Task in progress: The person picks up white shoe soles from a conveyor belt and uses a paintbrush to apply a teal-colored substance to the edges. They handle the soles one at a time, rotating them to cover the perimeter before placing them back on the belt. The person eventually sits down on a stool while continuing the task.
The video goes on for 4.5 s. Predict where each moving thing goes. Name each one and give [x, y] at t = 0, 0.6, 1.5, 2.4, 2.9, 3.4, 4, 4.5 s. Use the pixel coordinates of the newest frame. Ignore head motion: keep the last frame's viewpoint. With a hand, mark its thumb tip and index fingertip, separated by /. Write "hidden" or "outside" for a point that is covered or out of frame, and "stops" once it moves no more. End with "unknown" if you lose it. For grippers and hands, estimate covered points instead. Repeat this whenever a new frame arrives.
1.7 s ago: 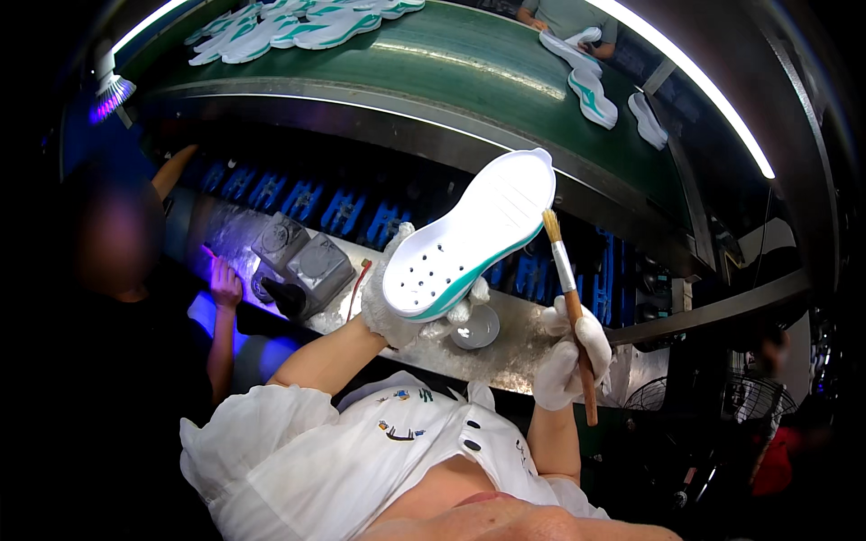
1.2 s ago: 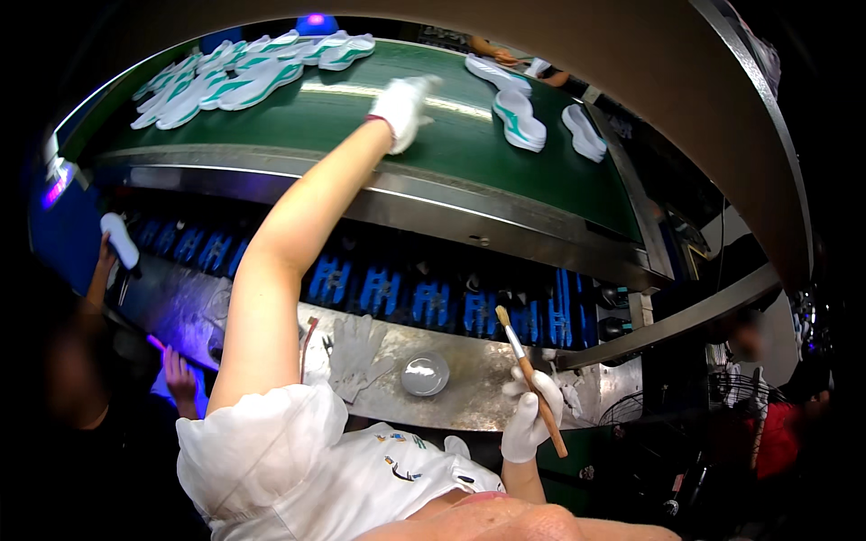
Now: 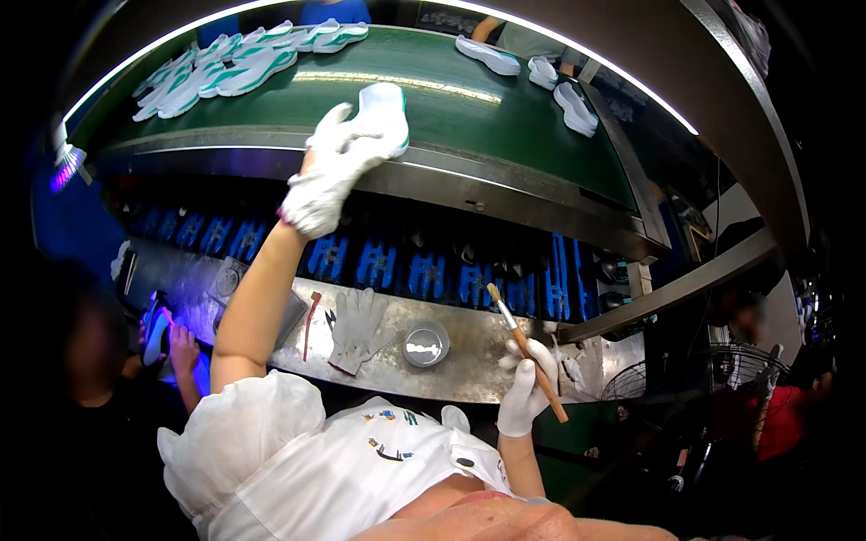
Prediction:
wooden-handled paintbrush: [525, 349] [547, 346] [534, 295] [513, 335] [537, 317] [508, 334] [546, 285] [462, 274]
white and teal shoe sole: [380, 122] [403, 210] [425, 309] [408, 306] [378, 293] [412, 302] [404, 312] [390, 314]
left hand: [383, 148]/[378, 130] [385, 217]/[433, 215] [424, 364]/[429, 315] [379, 313]/[426, 311] [324, 271]/[417, 296] [383, 333]/[403, 304] [361, 331]/[410, 311] [376, 291]/[425, 320]
right hand: [526, 361]/[529, 342] [558, 351]/[558, 336] [540, 290]/[535, 274] [505, 327]/[505, 320] [555, 326]/[550, 307] [504, 330]/[506, 316] [557, 279]/[547, 263] [455, 296]/[462, 262]

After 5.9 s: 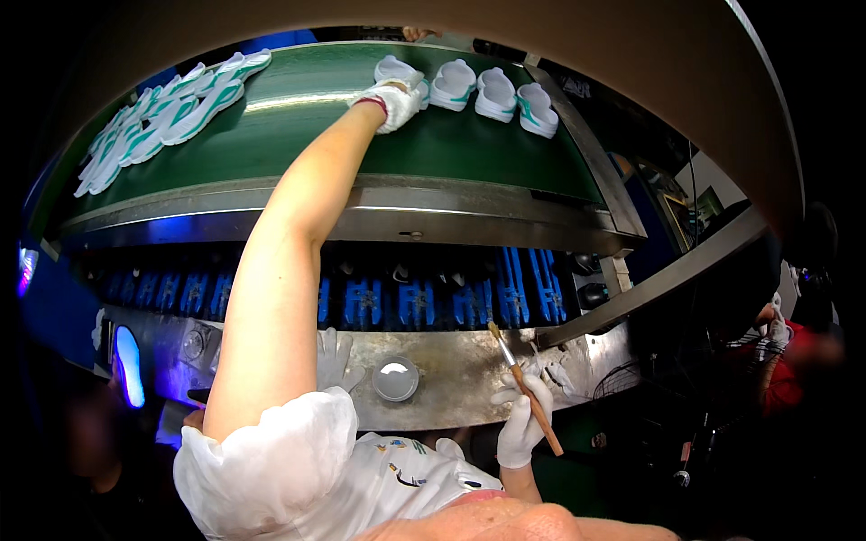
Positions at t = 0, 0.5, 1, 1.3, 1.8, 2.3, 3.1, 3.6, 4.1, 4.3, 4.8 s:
wooden-handled paintbrush: [525, 387] [460, 383] [439, 380] [439, 399] [470, 394] [443, 375] [425, 401] [421, 387] [383, 398] [468, 373] [474, 365]
white and teal shoe sole: [399, 77] [362, 118] [305, 196] [262, 273] [272, 338] [282, 352] [270, 337] [276, 350] [280, 341] [267, 323] [253, 278]
left hand: [424, 95]/[422, 76] [270, 158]/[283, 154] [266, 170]/[298, 155] [248, 219]/[314, 215] [323, 385]/[317, 313] [332, 420]/[337, 337] [310, 378]/[313, 318] [313, 420]/[327, 338] [258, 361]/[332, 335] [251, 329]/[308, 333] [205, 283]/[273, 268]
right hand: [522, 398]/[527, 375] [450, 384]/[453, 376] [429, 379]/[430, 369] [426, 394]/[429, 384] [483, 398]/[483, 376] [437, 372]/[439, 358] [407, 392]/[407, 382] [412, 384]/[419, 365] [370, 394]/[370, 377] [500, 393]/[487, 363] [499, 372]/[490, 353]

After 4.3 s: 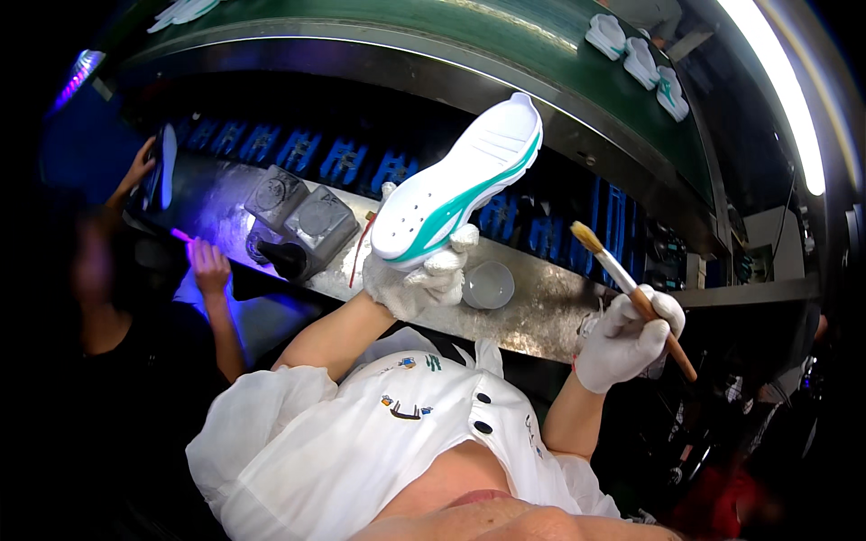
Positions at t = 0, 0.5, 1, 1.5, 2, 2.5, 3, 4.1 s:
wooden-handled paintbrush: [636, 298] [619, 294] [614, 310] [603, 324] [602, 315] [638, 318] [638, 285] [641, 323]
white and teal shoe sole: [457, 185] [460, 134] outside outside outside hidden hidden hidden
white and teal shoe sole: [605, 35] [605, 35] [605, 35] [594, 39] [552, 48] [566, 195] [550, 219] [487, 137]
left hand: [396, 189]/[478, 211] [379, 119]/[478, 133] [542, 19]/[534, 5] [575, 52]/[565, 34] [513, 22]/[569, 42] [552, 247]/[537, 183] [543, 294]/[531, 215] [415, 128]/[512, 151]
right hand: [661, 322]/[651, 295] [641, 308]/[633, 290] [619, 310]/[615, 300] [610, 326]/[608, 315] [612, 319]/[608, 307] [647, 319]/[646, 305] [632, 276]/[639, 264] [653, 329]/[653, 308]

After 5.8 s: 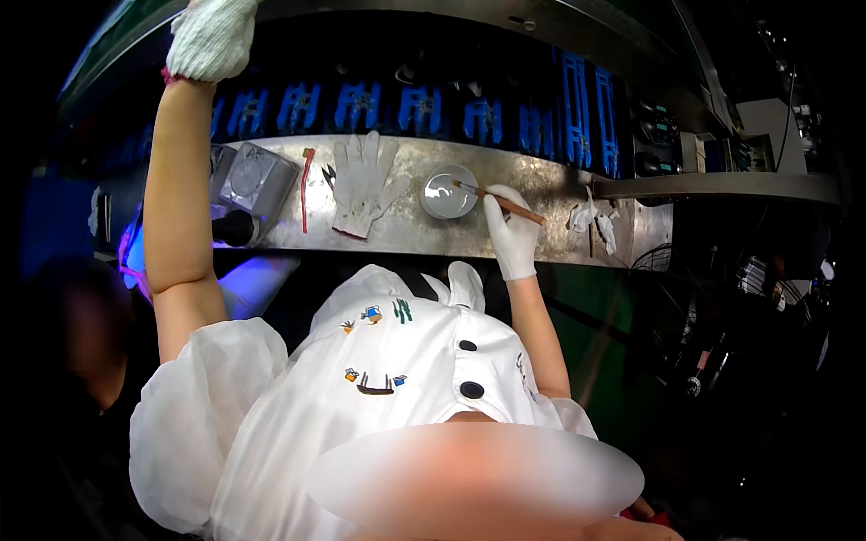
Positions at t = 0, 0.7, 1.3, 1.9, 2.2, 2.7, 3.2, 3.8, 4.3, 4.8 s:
wooden-handled paintbrush: [498, 200] [495, 216] [586, 223] [577, 164] [553, 183] [575, 236] [601, 226] [609, 236] [606, 252] [577, 236]
white and teal shoe sole: hidden outside [382, 75] [396, 109] [365, 98] [303, 80] [199, 58] hidden hidden hidden
left hand: outside outside [429, 173]/[407, 80] [432, 226]/[420, 121] [420, 192]/[413, 106] [306, 125]/[365, 76] [212, 78]/[291, 70] outside outside outside
right hand: [487, 199]/[490, 191] [483, 211]/[490, 201] [600, 222]/[599, 199] [573, 153]/[572, 132] [542, 165]/[541, 147] [579, 243]/[591, 214] [623, 241]/[622, 212] [611, 234]/[611, 220] [602, 252]/[605, 239] [574, 235]/[575, 222]

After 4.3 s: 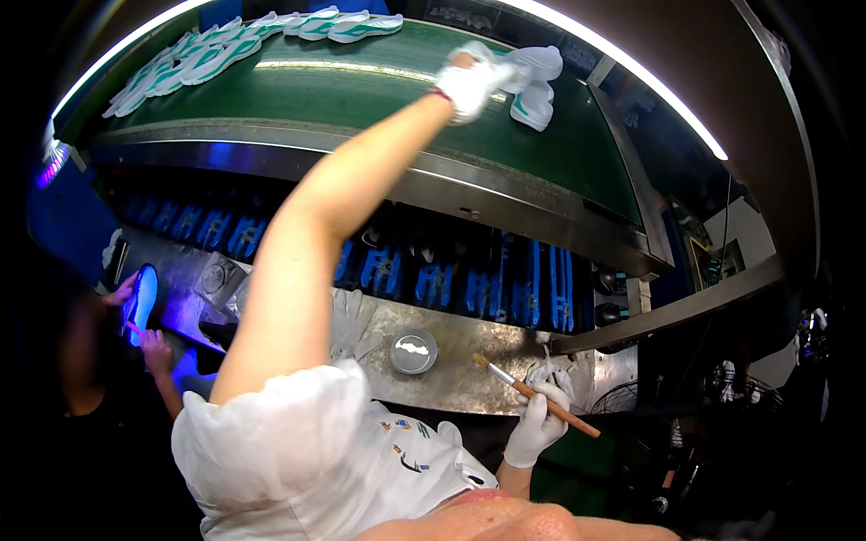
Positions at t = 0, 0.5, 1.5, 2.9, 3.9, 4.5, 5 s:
wooden-handled paintbrush: [537, 398] [505, 387] [529, 391] [542, 297] [518, 364] [534, 382] [548, 398]
white and teal shoe sole: [525, 66] [409, 91] [412, 196] [420, 334] [336, 273] [367, 25] [367, 25]
white and teal shoe sole: [532, 105] [532, 105] [532, 105] [532, 105] [532, 105] [532, 105] [496, 90]
left hand: [521, 79]/[494, 78] [454, 141]/[430, 111] [381, 203]/[424, 209] [388, 386]/[402, 344] [273, 265]/[356, 273] [310, 68]/[353, 69] [508, 124]/[490, 111]
right hand: [533, 398]/[536, 387] [503, 386]/[504, 376] [534, 389]/[532, 378] [540, 290]/[540, 279] [536, 373]/[531, 352] [539, 380]/[537, 367] [553, 400]/[552, 389]

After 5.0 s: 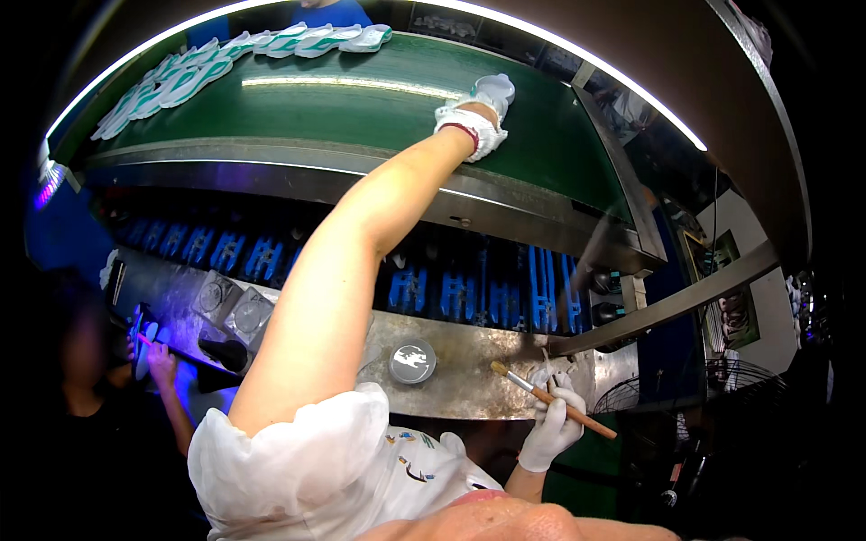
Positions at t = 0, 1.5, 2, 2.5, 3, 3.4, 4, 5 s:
wooden-handled paintbrush: [552, 400] [438, 372] [439, 386] [435, 394] [474, 383] [510, 363] [504, 335] [486, 356]
white and teal shoe sole: [490, 99] hidden [356, 114] [353, 117] [361, 258] [384, 322] [387, 343] [382, 335]
left hand: [503, 132]/[485, 120] [396, 134]/[381, 146] [366, 140]/[369, 116] [329, 102]/[365, 96] [305, 239]/[388, 240] [372, 353]/[387, 306] [366, 399]/[384, 333] [350, 353]/[394, 338]
right hand: [556, 402]/[555, 392] [430, 371]/[433, 362] [427, 377]/[432, 370] [424, 386]/[431, 378] [456, 373]/[459, 368] [516, 364]/[517, 349] [507, 326]/[503, 312] [485, 348]/[481, 334]

